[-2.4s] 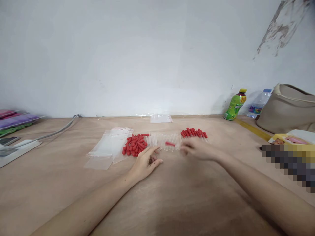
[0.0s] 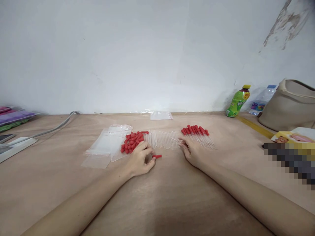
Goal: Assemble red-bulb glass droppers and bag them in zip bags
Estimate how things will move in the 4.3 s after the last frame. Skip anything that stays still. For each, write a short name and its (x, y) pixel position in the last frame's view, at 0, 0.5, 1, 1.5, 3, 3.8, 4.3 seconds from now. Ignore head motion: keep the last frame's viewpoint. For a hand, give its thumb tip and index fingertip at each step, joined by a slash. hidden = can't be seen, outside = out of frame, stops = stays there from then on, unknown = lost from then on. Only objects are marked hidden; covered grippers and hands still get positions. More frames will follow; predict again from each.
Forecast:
red rubber bulb: (157, 157) (158, 155) (156, 151) (158, 153) (161, 155) (202, 132) hidden
clear glass dropper tube: (181, 142) (172, 149) (170, 151) (169, 154) (170, 155) (206, 139) hidden
left hand: (154, 157)/(155, 155) (160, 156)/(162, 155) (158, 152)/(161, 150) (160, 155)/(162, 154) (161, 158)/(166, 154) (158, 158)/(160, 160) (158, 158)/(161, 159)
right hand: (182, 144)/(179, 141) (177, 151)/(174, 152) (176, 154)/(172, 154) (173, 155)/(170, 158) (171, 155)/(171, 161) (195, 132)/(201, 138) (179, 136)/(183, 141)

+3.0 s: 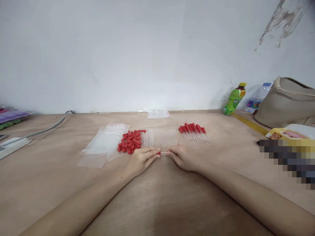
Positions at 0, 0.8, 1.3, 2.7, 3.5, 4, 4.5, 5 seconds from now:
red rubber bulb: (157, 153) (199, 130) hidden hidden hidden hidden hidden hidden
clear glass dropper tube: (166, 153) (203, 137) hidden hidden hidden hidden hidden hidden
clear glass dropper tube: hidden hidden hidden (171, 146) (168, 152) (167, 153) (168, 154) (168, 156)
left hand: (158, 157)/(162, 152) (155, 157)/(157, 158) (155, 156)/(158, 157) (158, 154)/(157, 151) (158, 153)/(161, 152) (160, 154)/(164, 156) (161, 157)/(164, 154) (162, 159)/(162, 156)
right hand: (168, 153)/(168, 159) (192, 130)/(198, 136) (176, 134)/(180, 139) (174, 148)/(171, 147) (170, 154)/(166, 153) (171, 156)/(167, 155) (171, 155)/(168, 154) (172, 156)/(170, 158)

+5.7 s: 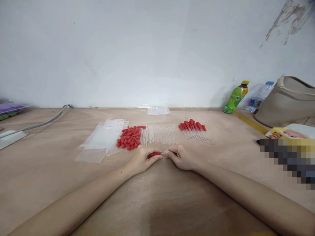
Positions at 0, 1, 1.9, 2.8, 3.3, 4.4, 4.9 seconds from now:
red rubber bulb: hidden hidden hidden (129, 137) (155, 152) (157, 150) (154, 147)
clear glass dropper tube: hidden hidden (174, 132) (171, 140) (170, 143) (167, 151) (166, 147)
left hand: (161, 156)/(163, 154) (160, 156)/(162, 153) (160, 156)/(162, 154) (132, 139)/(127, 142) (153, 152)/(152, 153) (159, 152)/(161, 152) (158, 150)/(159, 145)
right hand: (166, 152)/(168, 160) (191, 127)/(192, 131) (176, 130)/(178, 133) (176, 143)/(171, 141) (175, 145)/(172, 146) (170, 151)/(170, 154) (171, 149)/(169, 149)

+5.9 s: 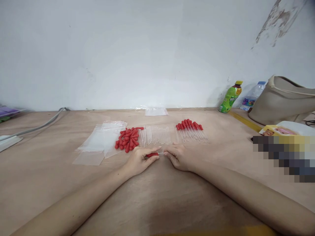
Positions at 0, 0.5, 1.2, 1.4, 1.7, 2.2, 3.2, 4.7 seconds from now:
red rubber bulb: (140, 128) (140, 128) (140, 128) (140, 128) (140, 128) (140, 128) hidden (153, 152)
clear glass dropper tube: hidden hidden hidden hidden hidden (173, 133) (166, 139) (163, 151)
left hand: (158, 157)/(161, 147) (157, 155)/(159, 142) (157, 155)/(160, 151) (157, 155)/(160, 151) (157, 155)/(160, 152) (137, 131)/(136, 132) unknown
right hand: (166, 153)/(164, 156) (164, 152)/(166, 157) (182, 128)/(183, 132) (180, 128)/(184, 132) (177, 133)/(179, 135) (175, 132)/(178, 133) (170, 142)/(166, 140) (167, 151)/(161, 152)

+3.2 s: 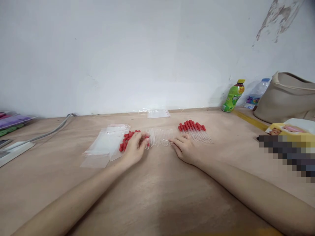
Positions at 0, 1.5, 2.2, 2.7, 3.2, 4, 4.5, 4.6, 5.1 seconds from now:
red rubber bulb: hidden (156, 154) (155, 154) (155, 155) (178, 122) hidden hidden hidden hidden
clear glass dropper tube: (169, 141) (167, 153) (167, 152) (167, 155) (185, 131) hidden hidden hidden hidden
clear glass dropper tube: hidden hidden hidden hidden hidden (175, 136) (176, 132) (175, 136) (171, 144)
right hand: (173, 144)/(169, 141) (170, 153)/(165, 153) (170, 152)/(169, 154) (167, 154)/(167, 157) (183, 131)/(184, 136) (177, 133)/(180, 135) (178, 134)/(180, 135) (177, 138)/(180, 140) (177, 145)/(175, 147)

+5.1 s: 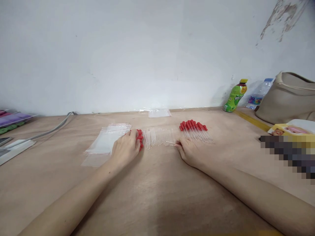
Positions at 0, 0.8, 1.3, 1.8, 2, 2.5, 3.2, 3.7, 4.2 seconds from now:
red rubber bulb: (137, 136) (157, 149) (157, 151) (157, 154) (158, 153) (158, 154) (158, 153) (190, 123) hidden
clear glass dropper tube: (173, 144) (169, 149) (169, 151) (168, 152) (170, 151) (170, 153) (169, 153) (195, 131) hidden
left hand: (138, 142)/(138, 138) (158, 150)/(159, 149) (160, 153)/(160, 151) (161, 155)/(161, 155) (162, 156)/(161, 153) (163, 157)/(163, 154) (162, 156)/(162, 150) stops
right hand: (178, 144)/(176, 147) (174, 150)/(169, 149) (173, 152)/(168, 152) (177, 152)/(169, 153) (174, 152)/(170, 151) (173, 152)/(171, 154) (172, 152)/(174, 156) (190, 127)/(192, 132) (186, 129)/(189, 135)

